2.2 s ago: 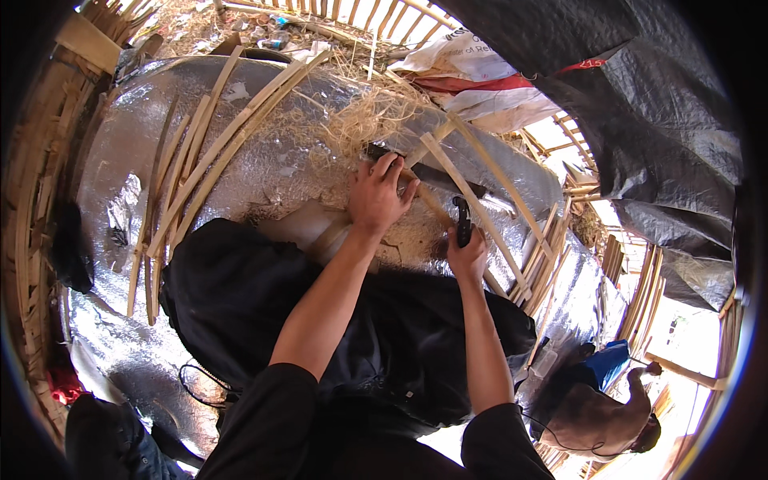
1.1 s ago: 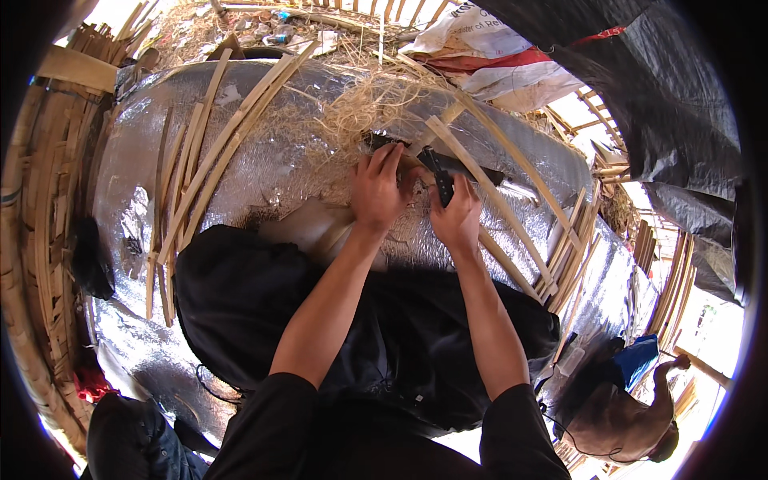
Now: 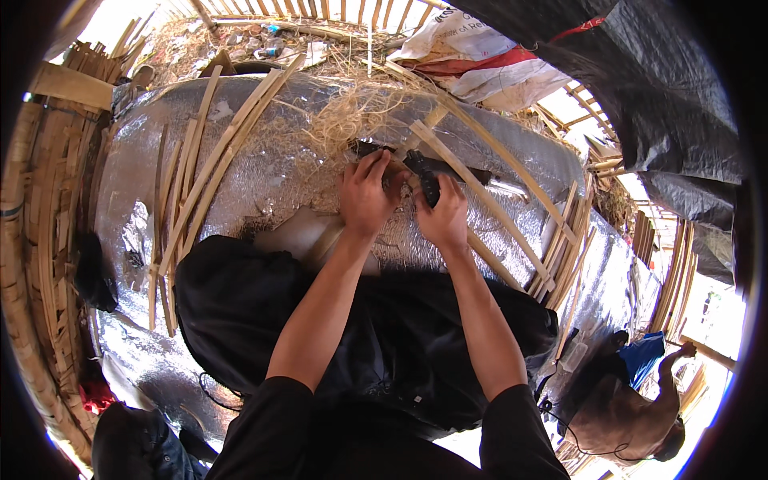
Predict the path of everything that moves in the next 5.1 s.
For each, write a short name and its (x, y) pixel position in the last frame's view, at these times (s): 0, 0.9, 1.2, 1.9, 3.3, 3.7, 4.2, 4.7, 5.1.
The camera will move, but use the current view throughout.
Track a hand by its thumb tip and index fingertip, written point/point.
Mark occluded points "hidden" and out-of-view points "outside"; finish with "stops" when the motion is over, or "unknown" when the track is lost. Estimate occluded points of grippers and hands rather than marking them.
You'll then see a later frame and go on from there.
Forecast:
black claw hammer: (428, 181) (434, 170) (434, 174) (455, 163) (467, 168) (451, 178) (451, 170) (427, 163) (453, 168)
nailed bamboo slat frame: (480, 192) (478, 192) (474, 187) (428, 136) (444, 151) (443, 151) (435, 143) stops
right hand: (421, 190)/(433, 180) (419, 183)/(433, 175) (424, 183)/(440, 174) (442, 179)/(451, 165) (436, 185)/(448, 168) (437, 180)/(446, 164) (438, 182)/(448, 165) (439, 180)/(440, 162) (440, 180)/(440, 159)

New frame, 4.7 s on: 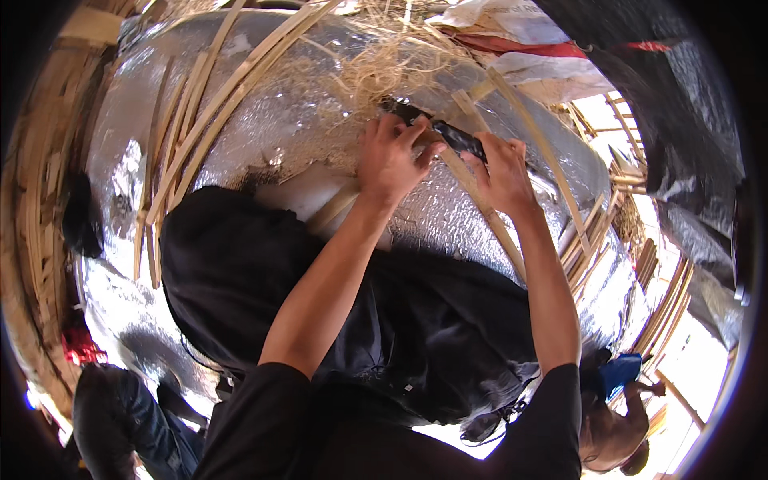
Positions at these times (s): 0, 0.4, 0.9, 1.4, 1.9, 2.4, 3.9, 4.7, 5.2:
black claw hammer: (466, 143) (495, 155) (482, 144) (469, 165) (471, 162) (484, 153) (464, 161) (510, 157) (456, 161)
nailed bamboo slat frame: (478, 122) (478, 126) (476, 122) (508, 175) (509, 178) (518, 198) (506, 174) (489, 137) (509, 174)
right hand: (475, 164)/(480, 144) (477, 165)/(483, 143) (477, 151)/(484, 141) (463, 184)/(477, 174) (455, 181)/(475, 173) (462, 176)/(482, 168) (452, 176)/(463, 182) (470, 176)/(480, 177) (456, 176)/(475, 172)

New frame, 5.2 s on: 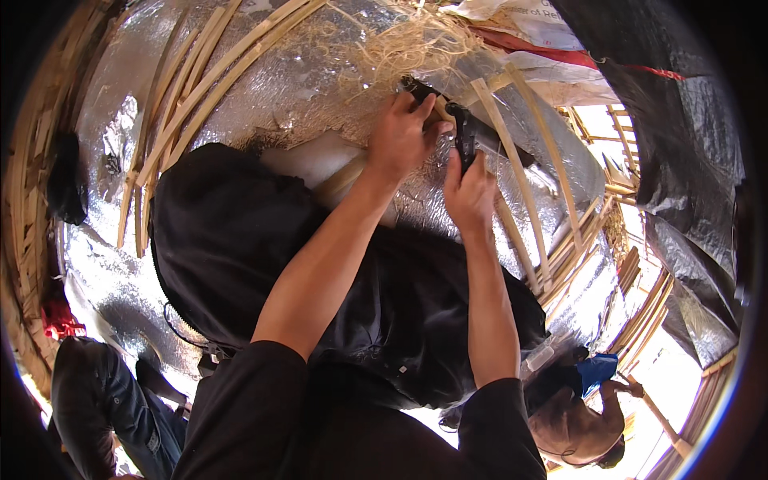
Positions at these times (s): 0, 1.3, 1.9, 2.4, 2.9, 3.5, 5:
black claw hammer: (466, 142) (527, 137) (473, 137) (559, 168) (503, 140) (487, 151) (486, 149)
nailed bamboo slat frame: (515, 161) (498, 129) (511, 157) (508, 148) (489, 120) (512, 162) (511, 168)
left hand: (448, 126)/(435, 96) (443, 111)/(407, 107) (446, 112)/(412, 109) (445, 108)/(413, 111) (436, 109)/(405, 117) (432, 130)/(414, 116) (446, 122)/(415, 126)
right hand: (465, 156)/(482, 154) (490, 152)/(493, 159) (469, 153)/(477, 159) (483, 157)/(491, 162) (462, 155)/(475, 154) (472, 160)/(477, 168) (466, 153)/(483, 161)

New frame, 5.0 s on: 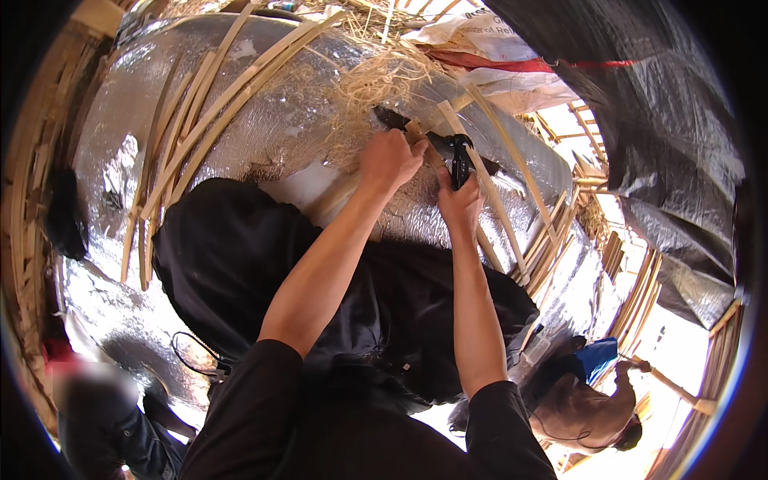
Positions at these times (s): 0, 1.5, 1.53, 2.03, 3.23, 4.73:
black claw hammer: (461, 164) (447, 153) (445, 148) (448, 156) (463, 172) (499, 186)
nailed bamboo slat frame: (485, 178) (463, 141) (465, 141) (462, 140) (478, 162) (475, 176)
left hand: (424, 144)/(396, 151) (421, 144)/(395, 148) (422, 143)/(396, 146) (420, 148)/(392, 151) (427, 142)/(396, 131) (423, 149)/(389, 137)
right hand: (443, 170)/(459, 176) (458, 159)/(466, 157) (452, 156)/(461, 155) (450, 165)/(464, 157) (450, 181)/(467, 180) (487, 199)/(495, 184)

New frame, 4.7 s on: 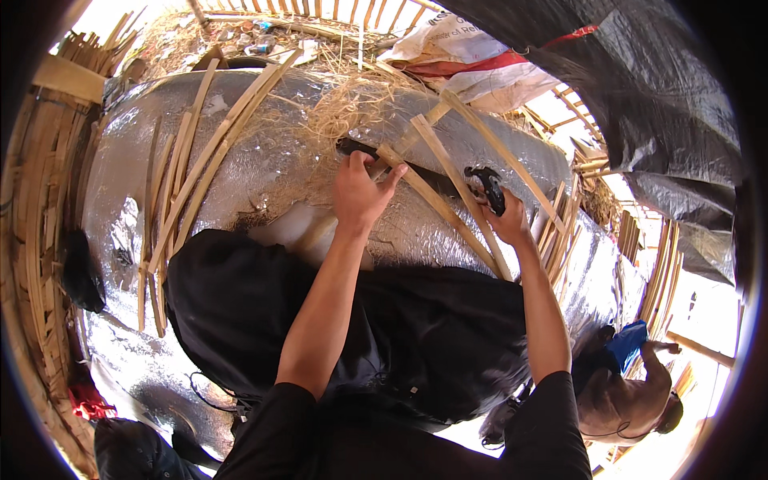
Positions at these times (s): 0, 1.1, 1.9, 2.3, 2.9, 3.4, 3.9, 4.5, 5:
black claw hammer: (493, 192) (485, 173) (486, 190) (482, 187) (480, 185) (439, 185) (436, 172) (444, 170) (443, 179)
nailed bamboo slat frame: (461, 187) (457, 188) (451, 175) (449, 172) (452, 178) (446, 161) (443, 152) stops
dark-bladed machete: (432, 179) (432, 179) (365, 156) (351, 151) (328, 142) stops
left hand: (404, 170)/(369, 164) (398, 170)/(362, 167) (345, 166)/(356, 144) (348, 163)/(340, 143) (398, 167)/(362, 174) (402, 166)/(371, 178) stops
right hand: (483, 207)/(489, 190) (467, 190)/(469, 185) (463, 200)/(471, 190) (463, 198)/(470, 189) (461, 197)/(469, 189) (436, 197)/(450, 194) (435, 187)/(446, 173) stops

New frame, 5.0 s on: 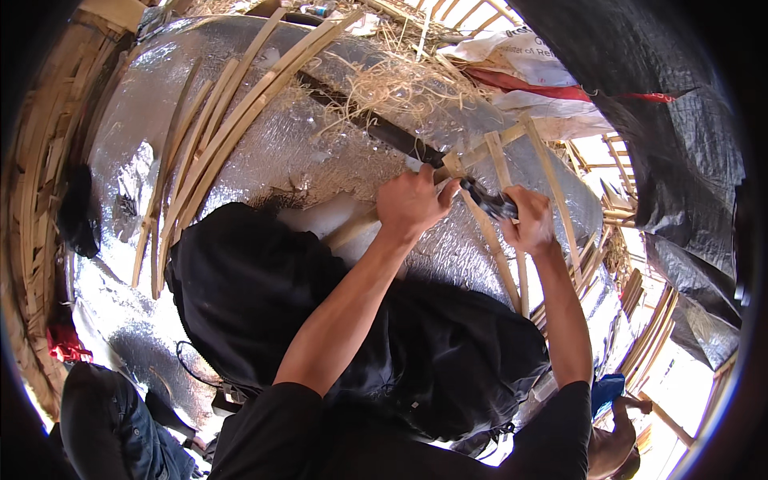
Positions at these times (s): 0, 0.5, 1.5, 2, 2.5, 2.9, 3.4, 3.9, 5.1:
black claw hammer: (498, 206) (492, 196) (498, 191) (493, 187) (496, 177) (495, 178) (498, 180) (526, 235) hidden
nailed bamboo slat frame: (503, 172) (504, 168) (505, 165) (506, 163) (501, 155) (503, 157) (503, 161) (511, 191) (517, 210)
left hand: (457, 184)/(425, 183) (462, 189)/(428, 189) (466, 180)/(429, 184) (465, 182)/(429, 184) (466, 181)/(429, 184) (466, 182)/(430, 185) (462, 180)/(426, 180) (457, 165)/(423, 169) (444, 159)/(411, 182)
right hand: (492, 208)/(504, 194) (497, 201)/(507, 187) (501, 199)/(512, 191) (496, 195)/(507, 183) (497, 194)/(511, 185) (494, 193)/(508, 184) (493, 190)/(513, 187) (518, 237)/(532, 242) (476, 265)/(490, 246)

